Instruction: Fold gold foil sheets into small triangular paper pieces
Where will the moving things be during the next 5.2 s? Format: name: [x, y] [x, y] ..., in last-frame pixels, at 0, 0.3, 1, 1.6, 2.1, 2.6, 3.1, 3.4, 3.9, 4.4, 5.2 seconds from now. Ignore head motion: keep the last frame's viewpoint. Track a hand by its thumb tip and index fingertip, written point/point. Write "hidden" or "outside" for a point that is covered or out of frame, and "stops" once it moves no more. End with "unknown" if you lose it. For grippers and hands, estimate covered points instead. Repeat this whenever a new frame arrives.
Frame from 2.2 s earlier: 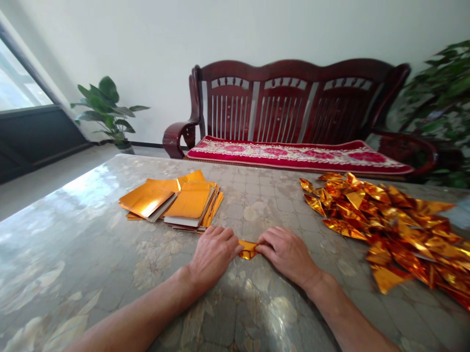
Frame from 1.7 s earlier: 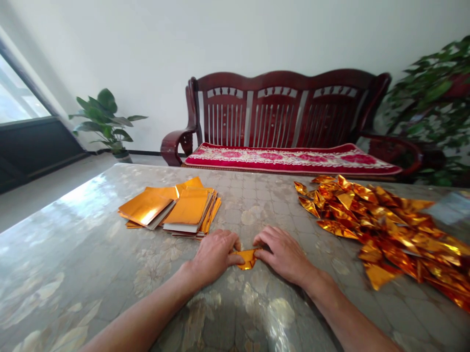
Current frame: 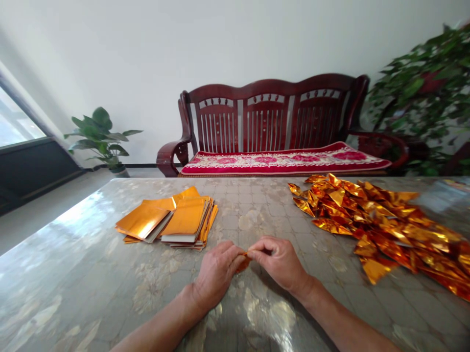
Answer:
folded gold foil sheet: [244, 262] [244, 260] [243, 263] [243, 263] [245, 253] [241, 244] [238, 241] stops
left hand: [242, 254]/[244, 263] [241, 252]/[240, 265] [240, 252]/[242, 258] [239, 252]/[242, 259] [241, 252]/[242, 256] [229, 245]/[233, 246] [225, 239]/[218, 233] [220, 238]/[222, 234] [221, 234]/[220, 237] [223, 234]/[221, 236] [222, 233]/[221, 232]
right hand: [249, 249]/[249, 255] [256, 240]/[248, 253] [250, 247]/[246, 254] [248, 247]/[246, 252] [252, 238]/[253, 247] [250, 239]/[253, 238] [247, 243]/[250, 242] stops

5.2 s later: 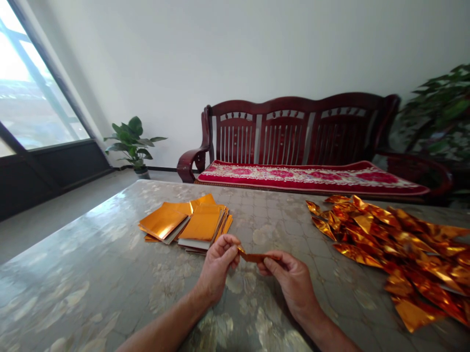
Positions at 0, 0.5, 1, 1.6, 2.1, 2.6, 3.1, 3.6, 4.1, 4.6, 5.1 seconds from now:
folded gold foil sheet: [253, 257] [253, 259] [255, 253] [255, 256] [254, 255] [254, 256] [252, 258] [251, 264] [252, 266] stops
left hand: [239, 245]/[237, 244] [241, 245]/[240, 244] [243, 251]/[244, 247] [240, 248]/[243, 249] [243, 248]/[242, 251] [244, 248]/[243, 251] [249, 250]/[245, 253] [249, 247]/[249, 253] [246, 252]/[241, 253] [248, 257]/[248, 255] [250, 257]/[247, 261]
right hand: [263, 257]/[264, 256] [261, 260]/[263, 260] [265, 255]/[267, 256] [263, 257]/[265, 258] [266, 254]/[262, 255] [266, 259]/[254, 257] [260, 258]/[255, 260] [256, 260]/[252, 263] [257, 263]/[247, 255] [258, 264]/[251, 257] [259, 265]/[252, 254]

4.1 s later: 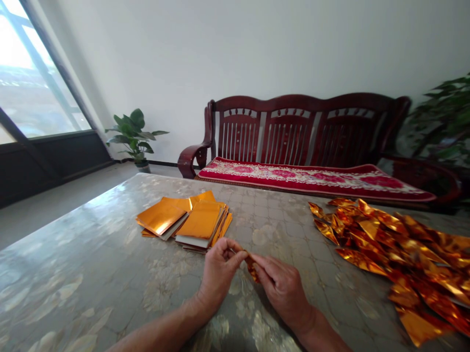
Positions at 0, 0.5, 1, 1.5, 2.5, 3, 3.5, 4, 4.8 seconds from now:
folded gold foil sheet: [251, 267] [253, 267] [254, 269] [255, 267] [254, 255] [255, 256] [255, 256] [255, 259] [257, 260]
left hand: [246, 252]/[240, 253] [247, 257]/[247, 255] [250, 258]/[246, 262] [256, 262]/[253, 267] [246, 248]/[241, 250] [248, 249]/[240, 250] [248, 250]/[241, 251] [250, 257]/[246, 254] [243, 257]/[247, 258]
right hand: [257, 265]/[246, 256] [257, 266]/[250, 258] [259, 266]/[252, 255] [259, 267]/[255, 248] [269, 256]/[265, 249] [271, 257]/[265, 255] [269, 262]/[263, 253] [270, 258]/[265, 250] [272, 258]/[266, 259]

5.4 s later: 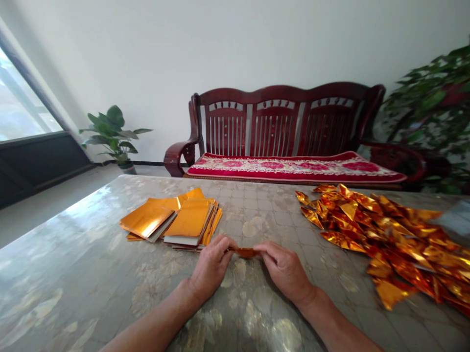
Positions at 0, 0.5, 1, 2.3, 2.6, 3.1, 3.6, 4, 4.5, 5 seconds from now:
left hand: [231, 250]/[236, 253] [232, 250]/[240, 253] [232, 251]/[240, 253] [234, 252]/[241, 258] [235, 253]/[242, 256] [235, 254]/[243, 253] [240, 255]/[247, 255] [242, 257]/[250, 257] [243, 256]/[251, 259] [243, 257]/[252, 261]
right hand: [264, 252]/[253, 252] [265, 253]/[252, 252] [265, 254]/[252, 251] [257, 254]/[248, 253] [259, 254]/[250, 255] [256, 255]/[249, 254] [254, 255]/[248, 257] stops

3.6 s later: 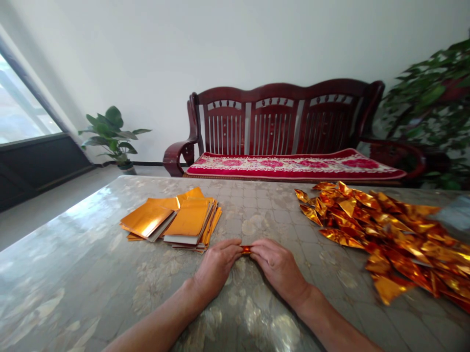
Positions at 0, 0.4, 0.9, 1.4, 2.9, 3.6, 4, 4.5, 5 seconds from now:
left hand: [239, 253]/[246, 253] [242, 255]/[249, 255] [242, 254]/[251, 257] [242, 254]/[251, 259] [228, 251]/[227, 234] [234, 249]/[238, 251] [232, 250]/[239, 246] [234, 248]/[240, 248] [233, 247]/[236, 237]
right hand: [253, 253]/[248, 254] [254, 254]/[248, 254] [251, 255]/[243, 257] [253, 254]/[246, 258] [258, 248]/[246, 245] [258, 250]/[246, 249] [262, 247]/[251, 239] [262, 245]/[254, 238] [261, 246]/[252, 244]

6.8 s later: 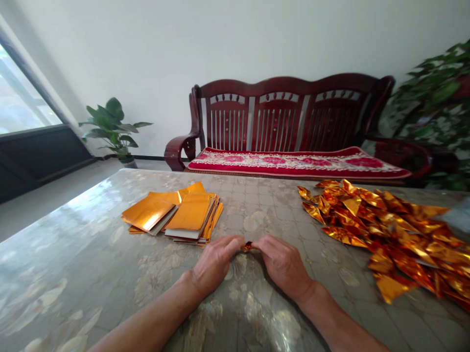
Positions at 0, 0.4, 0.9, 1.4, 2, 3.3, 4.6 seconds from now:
left hand: [232, 250]/[248, 245] [238, 249]/[247, 247] [242, 250]/[251, 247] [239, 248]/[244, 245] [238, 247]/[241, 249] [238, 250]/[247, 250] [242, 251]/[243, 256]

